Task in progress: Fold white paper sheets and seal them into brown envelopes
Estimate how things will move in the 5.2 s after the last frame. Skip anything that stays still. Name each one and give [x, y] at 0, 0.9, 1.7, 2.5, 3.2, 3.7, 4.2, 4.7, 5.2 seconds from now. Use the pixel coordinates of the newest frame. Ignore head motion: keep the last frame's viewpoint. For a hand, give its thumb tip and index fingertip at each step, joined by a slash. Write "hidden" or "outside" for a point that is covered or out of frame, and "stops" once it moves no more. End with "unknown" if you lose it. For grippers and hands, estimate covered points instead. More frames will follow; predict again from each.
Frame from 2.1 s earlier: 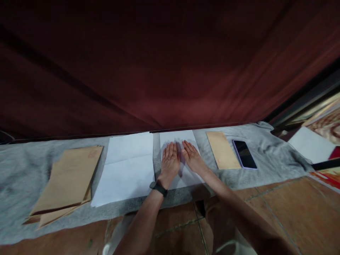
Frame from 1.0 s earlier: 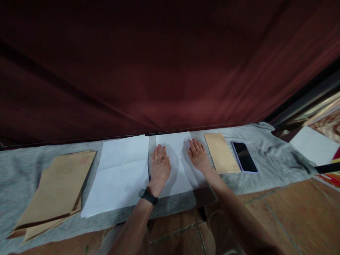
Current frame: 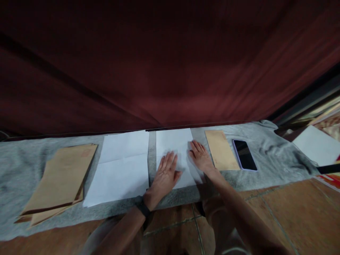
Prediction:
white paper sheet: [177, 156] [179, 163] [179, 164] [180, 163] [181, 163] [180, 159] [180, 156] [180, 151] [178, 151]
left hand: [180, 173]/[178, 158] [190, 202]/[192, 198] [174, 152]/[169, 143] [183, 188]/[188, 171] [177, 197]/[188, 186] [175, 181]/[180, 180] [167, 166]/[166, 165] [164, 153]/[159, 161] [166, 158]/[165, 160]
right hand: [191, 152]/[191, 143] [184, 151]/[181, 144] [179, 147]/[179, 140] [194, 159]/[190, 151] [208, 170]/[194, 160] [203, 179]/[197, 175] [201, 164]/[198, 166] [198, 154]/[198, 160] [197, 151]/[197, 155]

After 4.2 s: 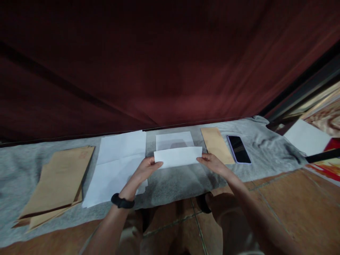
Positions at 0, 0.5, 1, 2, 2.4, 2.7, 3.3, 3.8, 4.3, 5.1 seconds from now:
left hand: [164, 163]/[164, 163] [162, 152]/[157, 159] [163, 156]/[163, 158] [159, 155]/[159, 158] [160, 155]/[160, 158] [159, 155]/[160, 157] [159, 153]/[159, 158] [159, 153]/[158, 156] [159, 153]/[158, 155] [158, 154]/[154, 151]
right hand: [197, 160]/[195, 162] [194, 151]/[195, 156] [194, 148]/[194, 152] [194, 147]/[194, 152] [196, 148]/[196, 152] [196, 148]/[196, 151] [194, 148]/[197, 149] [194, 147]/[196, 149] [184, 151]/[184, 144] [177, 157]/[177, 147]

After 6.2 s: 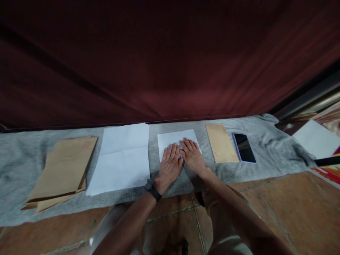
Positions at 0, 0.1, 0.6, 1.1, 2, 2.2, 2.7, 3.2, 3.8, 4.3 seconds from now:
left hand: [181, 159]/[179, 147] [181, 159]/[178, 147] [173, 158]/[169, 147] [179, 161]/[179, 149] [171, 159]/[169, 146] [170, 159]/[169, 147] [173, 162]/[173, 150] [179, 171]/[181, 156] [179, 171]/[176, 156] [175, 169]/[167, 156]
right hand: [182, 151]/[180, 142] [183, 151]/[182, 142] [194, 149]/[194, 140] [177, 154]/[175, 145] [193, 148]/[195, 139] [197, 146]/[198, 139] [199, 150]/[199, 144] [179, 166]/[177, 155] [184, 166]/[186, 153] [191, 162]/[194, 150]

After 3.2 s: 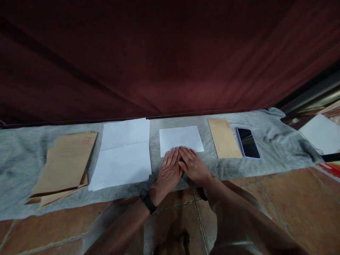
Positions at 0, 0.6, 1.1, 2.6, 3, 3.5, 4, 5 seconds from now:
left hand: [181, 166]/[182, 152] [181, 167]/[178, 152] [177, 165]/[168, 152] [176, 145]/[172, 134] [175, 145]/[170, 134] [180, 151]/[182, 139] [183, 152]/[182, 142] [172, 149]/[170, 139]
right hand: [180, 162]/[178, 150] [186, 162]/[188, 148] [192, 158]/[196, 146] [184, 140]/[186, 132] [189, 140]/[190, 131] [186, 140]/[186, 132] [186, 140]/[187, 132] [193, 137]/[194, 129]

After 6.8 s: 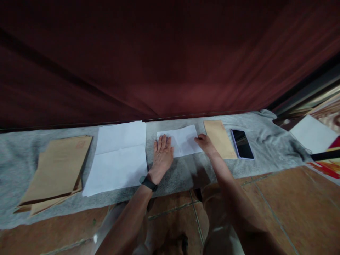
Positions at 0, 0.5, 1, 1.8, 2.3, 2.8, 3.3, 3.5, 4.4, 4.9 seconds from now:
white paper sheet: [179, 142] [181, 143] [181, 148] [180, 149] [180, 149] [180, 150] [181, 153] [178, 155] [179, 152] [179, 151]
left hand: [171, 148]/[169, 138] [188, 164]/[185, 150] [187, 175]/[184, 159] [180, 176]/[179, 161] [175, 178]/[168, 162] [182, 176]/[179, 162] [187, 171]/[186, 160] [182, 169]/[184, 161] [171, 169]/[174, 165] [166, 162]/[165, 155]
right hand: [195, 140]/[197, 143] [199, 141]/[199, 143] [199, 145]/[198, 148] [179, 170]/[178, 157] [198, 167]/[198, 157] [202, 157]/[200, 155] [198, 166]/[197, 167] [197, 176]/[193, 174] [196, 159]/[192, 157] [194, 155]/[192, 154]

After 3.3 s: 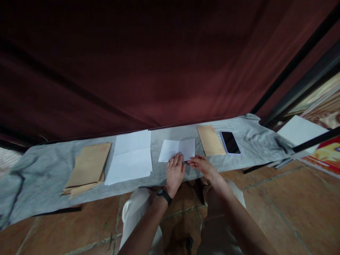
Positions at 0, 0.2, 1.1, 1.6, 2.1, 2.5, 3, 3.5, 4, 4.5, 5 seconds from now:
left hand: [183, 164]/[182, 156] [179, 162]/[181, 157] [170, 163]/[173, 161] [167, 159]/[166, 154] [166, 159]/[164, 152] [166, 158]/[166, 153] [167, 159]/[167, 155] [169, 162]/[172, 156] [177, 171]/[178, 160] [178, 172]/[174, 160] [175, 172]/[169, 161]
right hand: [191, 159]/[190, 160] [190, 165]/[187, 165] [191, 156]/[188, 155] [190, 153]/[189, 153] [189, 152]/[190, 150] [188, 152]/[189, 150] [188, 152]/[189, 151] [189, 152]/[189, 150] [175, 162]/[172, 158] [181, 166]/[179, 157] [188, 165]/[187, 155]

